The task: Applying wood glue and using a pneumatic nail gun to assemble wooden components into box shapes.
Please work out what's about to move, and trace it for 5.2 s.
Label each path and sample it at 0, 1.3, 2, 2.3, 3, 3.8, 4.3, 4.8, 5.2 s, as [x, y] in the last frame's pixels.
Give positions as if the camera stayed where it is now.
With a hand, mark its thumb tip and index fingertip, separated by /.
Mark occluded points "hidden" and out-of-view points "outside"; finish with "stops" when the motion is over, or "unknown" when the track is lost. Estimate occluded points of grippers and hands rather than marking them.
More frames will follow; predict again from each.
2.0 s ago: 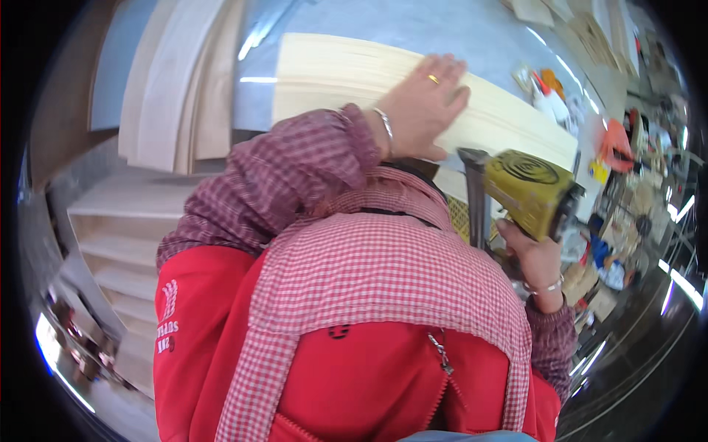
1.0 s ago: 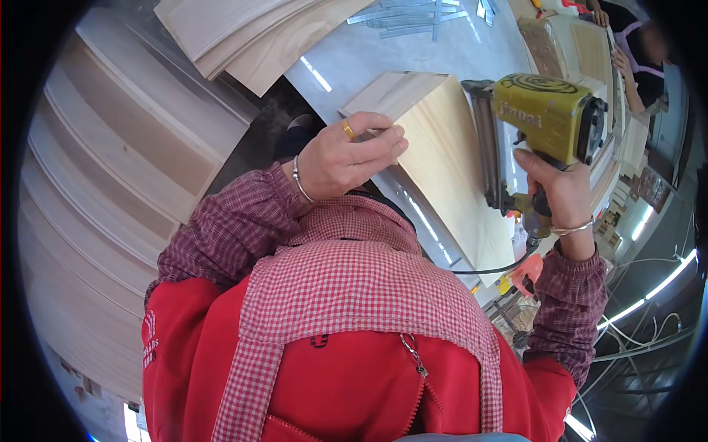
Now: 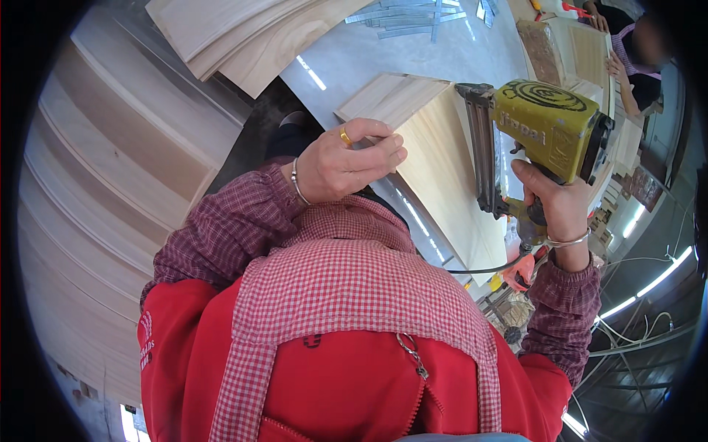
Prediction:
yellow pneumatic nail gun: [535, 144] hidden [505, 146] [500, 145] [522, 168] [535, 196] [535, 230] [514, 226] [509, 225]
long wooden box: [438, 166] hidden [436, 140] [436, 140] [436, 140] [436, 140] [461, 137] [462, 136] [464, 132]

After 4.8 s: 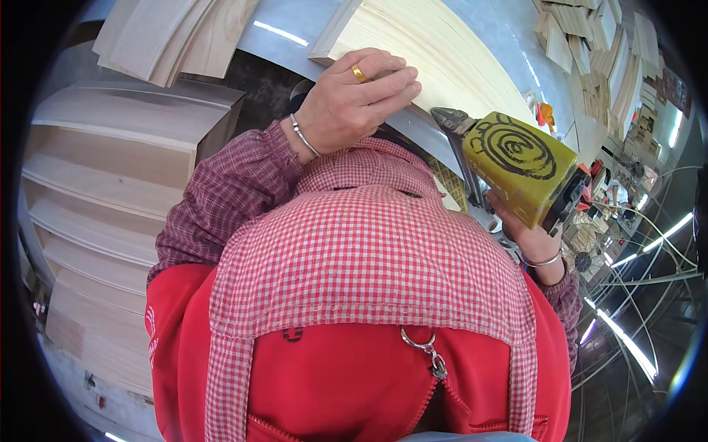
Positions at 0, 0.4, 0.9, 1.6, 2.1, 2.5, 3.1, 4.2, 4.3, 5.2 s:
yellow pneumatic nail gun: [514, 171] [510, 169] [506, 166] [535, 112] [529, 106] [559, 139] [556, 214] [532, 190] stops
long wooden box: [442, 72] [443, 66] [446, 64] [432, 92] [427, 93] [425, 84] [460, 98] [439, 76] [435, 71] [414, 125]
left hand: [397, 96]/[414, 87] [402, 96]/[419, 88] [404, 94]/[422, 87] [383, 121]/[397, 117] [379, 121]/[391, 117] [370, 109]/[383, 104] [349, 99]/[378, 77] [281, 79]/[262, 49] [292, 75]/[279, 45] [306, 70]/[272, 42]
right hand: [492, 204]/[500, 182] [494, 206]/[506, 186] [506, 199]/[515, 178] [522, 132]/[531, 124] [516, 129]/[526, 122] [546, 155]/[554, 155] [550, 208]/[548, 214] [508, 177]/[517, 168] [498, 174]/[505, 162] [516, 194]/[519, 185]

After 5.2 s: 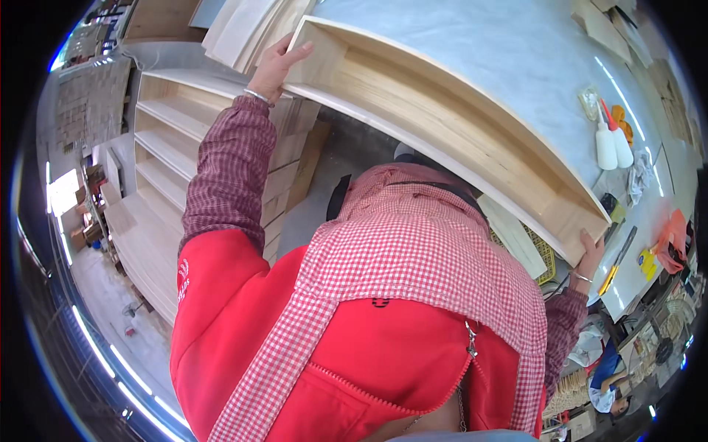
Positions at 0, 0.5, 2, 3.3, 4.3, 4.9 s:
long wooden box: [454, 130] [439, 116] [134, 238] hidden hidden hidden
thin pale wooden plank: [515, 239] [515, 239] [515, 239] [515, 239] [515, 239] [499, 239]
red plastic stool: hidden hidden hidden hidden [398, 255] [402, 288]
left hand: [312, 45]/[301, 36] [281, 100]/[287, 99] [172, 280]/[150, 286] [431, 207]/[450, 192] [387, 190]/[395, 183] [471, 195]/[479, 184]
right hand: [584, 230]/[589, 221] [540, 154]/[539, 136] [127, 201]/[131, 192] [487, 249]/[484, 255] [442, 236]/[438, 235] [450, 205]/[448, 204]

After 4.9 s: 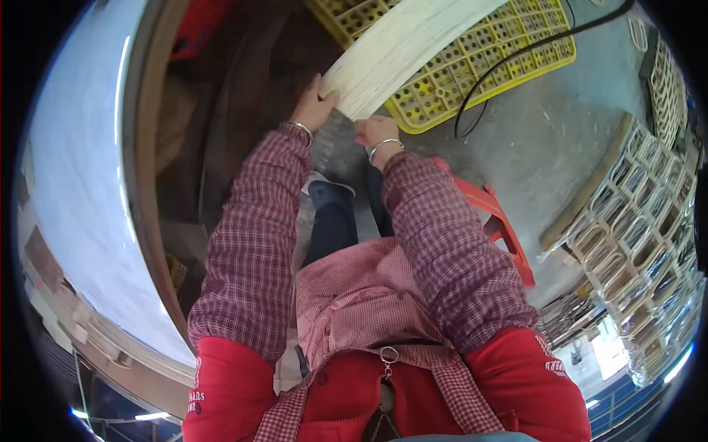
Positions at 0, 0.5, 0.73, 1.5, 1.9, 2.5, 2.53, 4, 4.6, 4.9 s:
thin pale wooden plank: [415, 35] [439, 27] [451, 35] [417, 25] stops
red plastic stool: [492, 221] [492, 221] [492, 221] [473, 231] [425, 252] hidden hidden hidden hidden hidden
left hand: [334, 95]/[316, 77] [325, 93]/[312, 74] [329, 92]/[316, 76] [172, 238]/[134, 173] [200, 227]/[155, 147] [215, 218]/[174, 144] [216, 221]/[173, 146] [208, 198]/[41, 159] [203, 131]/[122, 73] [240, 224]/[210, 207]
right hand: [363, 124]/[367, 123] [338, 125]/[349, 130] [360, 131]/[360, 134] [432, 266]/[426, 258] [441, 226]/[423, 229] [279, 365]/[276, 341] [257, 355]/[255, 331] unknown

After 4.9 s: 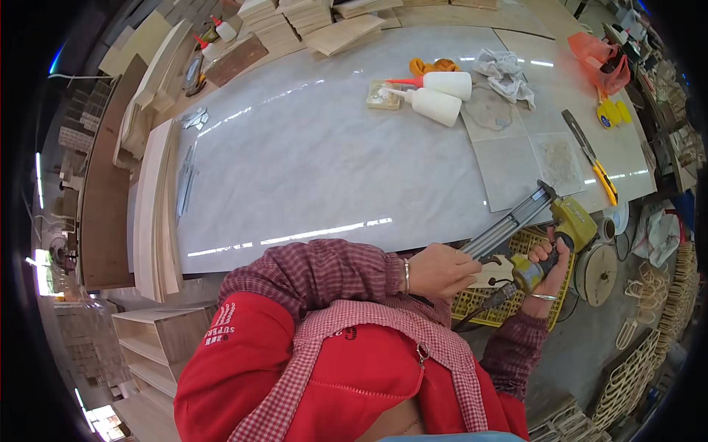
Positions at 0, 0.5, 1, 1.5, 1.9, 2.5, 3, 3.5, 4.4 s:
yellow pneumatic nail gun: [542, 232] [547, 236] [549, 233] [554, 236] [573, 225] [574, 239] [590, 249] [585, 253] hidden
left hand: [472, 276]/[474, 269] [512, 220]/[512, 214] [522, 196]/[527, 192] [533, 209]/[540, 196] [533, 187]/[543, 195] [530, 157]/[531, 156] [498, 123]/[500, 120] [522, 149]/[524, 147] [549, 198]/[545, 199]
right hand: [559, 241]/[554, 228] [564, 245]/[556, 232] [558, 240]/[554, 224] [560, 244]/[556, 228] [555, 236]/[560, 228] [564, 247]/[572, 238] [591, 266]/[587, 266] [586, 267]/[581, 268] unknown

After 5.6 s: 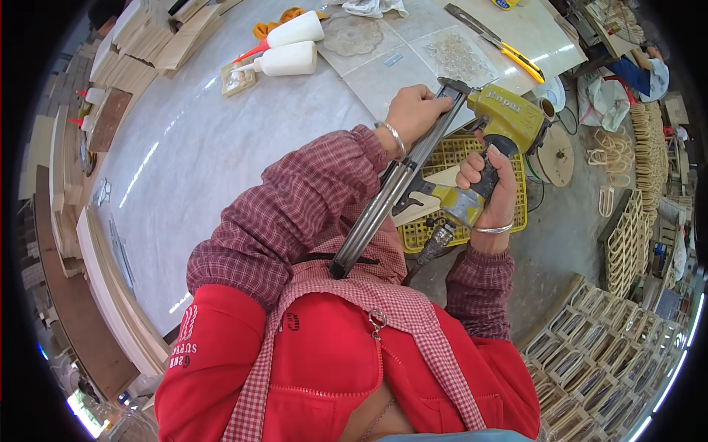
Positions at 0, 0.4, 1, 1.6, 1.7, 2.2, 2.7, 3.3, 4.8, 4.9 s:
yellow pneumatic nail gun: [476, 146] [466, 140] [452, 132] [448, 110] [433, 111] [426, 100] [462, 83] [465, 74] [358, 9] [358, 9]
left hand: [445, 100]/[436, 109] [431, 102]/[426, 111] [386, 171]/[380, 169] [404, 132]/[395, 138] [391, 141]/[379, 155] [389, 125]/[382, 132] [194, 77]/[180, 83] [175, 68]/[169, 77] stops

